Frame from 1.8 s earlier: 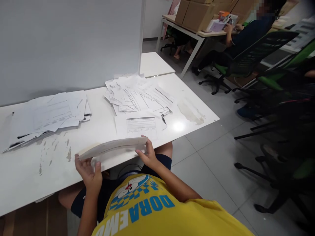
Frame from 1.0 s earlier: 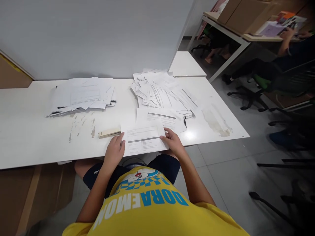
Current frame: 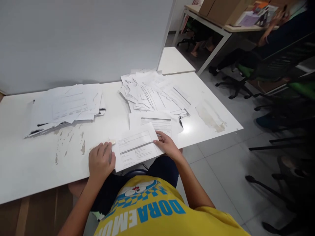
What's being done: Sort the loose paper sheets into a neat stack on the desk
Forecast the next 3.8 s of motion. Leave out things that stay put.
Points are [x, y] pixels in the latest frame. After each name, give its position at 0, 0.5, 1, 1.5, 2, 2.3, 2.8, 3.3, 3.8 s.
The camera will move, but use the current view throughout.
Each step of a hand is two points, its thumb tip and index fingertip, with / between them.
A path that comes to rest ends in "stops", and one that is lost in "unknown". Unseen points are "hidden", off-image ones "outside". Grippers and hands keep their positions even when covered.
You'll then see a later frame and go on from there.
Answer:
printed form with a dark middle stripe: [137, 146] [108, 113] [66, 106] [67, 99] stops
printed form with a dark header and table: [155, 123] [155, 123] [155, 123] [155, 123] [154, 126] [157, 128] [162, 130] [168, 135] [159, 145]
left hand: [111, 152]/[112, 142] [108, 153]/[99, 143] [108, 151]/[99, 139] [136, 149]/[139, 136] [137, 133]/[128, 119] [142, 137]/[141, 124] [144, 142]/[134, 128] [149, 145]/[149, 137] [136, 149]/[136, 136]
right hand: [153, 139]/[150, 132] [137, 106]/[133, 94] [86, 97]/[89, 90] [179, 129]/[184, 121] [171, 137]/[175, 127] [168, 139]/[172, 129] [179, 139]/[182, 131] [181, 138]/[187, 124] [176, 136]/[176, 130]

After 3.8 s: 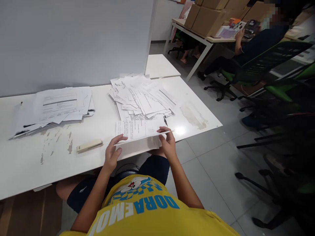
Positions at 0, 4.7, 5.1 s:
printed form with a dark header and table: [142, 142] [159, 111] [159, 111]
left hand: [121, 147]/[122, 135] [77, 179]/[60, 181] [76, 177]/[60, 181]
right hand: [160, 135]/[160, 129] [171, 127]/[173, 124] [171, 127]/[173, 125]

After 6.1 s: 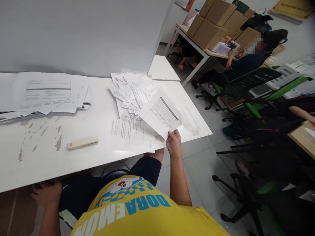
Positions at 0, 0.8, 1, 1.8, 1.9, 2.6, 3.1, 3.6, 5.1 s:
printed form with a dark header and table: [161, 113] [160, 114] [161, 114] [160, 114] [160, 114] [160, 114] [160, 114] [146, 131] [121, 147]
left hand: [59, 176]/[39, 179] [58, 177]/[38, 178] [60, 177]/[38, 178] [59, 176]/[39, 180] [60, 176]/[38, 180] [62, 178]/[38, 180] [59, 176]/[38, 180] [87, 181]/[90, 175] [92, 152]/[96, 138]
right hand: [169, 130]/[171, 127] [169, 131]/[170, 127] [169, 131]/[171, 126] [169, 130]/[170, 126] [169, 130]/[170, 126] [169, 130]/[170, 127] [169, 131]/[171, 127] [163, 138]/[162, 133] [142, 146]/[137, 142]

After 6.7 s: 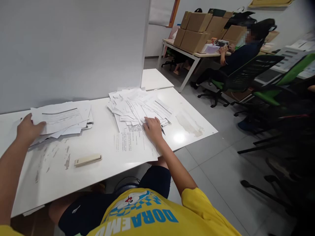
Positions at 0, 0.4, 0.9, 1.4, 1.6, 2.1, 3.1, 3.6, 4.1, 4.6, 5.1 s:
printed form with a dark header and table: [58, 118] [66, 119] stops
white sheets with lines of text: [144, 115] [146, 121] [139, 139] [140, 141] [140, 144] [139, 149] [129, 157] [127, 158] [129, 155] [126, 158] [125, 160]
left hand: [50, 116]/[36, 108] [109, 151]/[112, 136] [120, 158]/[118, 148] [121, 155]/[118, 145] [120, 156]/[113, 144] [125, 155]/[116, 141] [92, 173]/[92, 160] [96, 171]/[98, 158] stops
right hand: [144, 122]/[143, 118] [161, 137]/[156, 136] [158, 152]/[153, 152] [158, 149]/[160, 143] [157, 150]/[159, 142] [160, 150]/[159, 141] [149, 153]/[149, 145] [146, 154]/[147, 146] [148, 152]/[149, 145] [145, 154]/[146, 147] [146, 155]/[146, 147]

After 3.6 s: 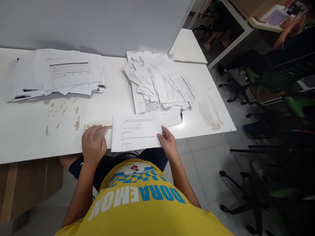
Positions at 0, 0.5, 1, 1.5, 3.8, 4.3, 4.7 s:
white sheets with lines of text: [137, 132] [139, 130] [136, 133] [134, 134] [126, 124] [67, 69] [67, 68]
right hand: [157, 133]/[157, 125] [159, 132]/[160, 124] [155, 133]/[156, 125] [156, 134]/[156, 126] [154, 125]/[153, 116] [166, 119]/[166, 111] [178, 89]/[184, 83]

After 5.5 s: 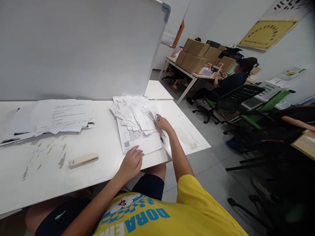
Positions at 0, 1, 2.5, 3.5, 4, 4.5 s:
printed form with a dark bar and small table: [154, 116] [141, 147] [126, 162] [125, 159] [122, 160] [124, 162]
left hand: [140, 158]/[145, 155] [125, 145]/[123, 140] [110, 166]/[104, 150] [107, 174]/[104, 160] [104, 174]/[101, 165] [100, 173]/[99, 166]
right hand: [155, 121]/[156, 114] [139, 162]/[133, 151] [145, 158]/[145, 150] [145, 156]/[146, 144] [139, 157]/[140, 145] [143, 159]/[143, 146]

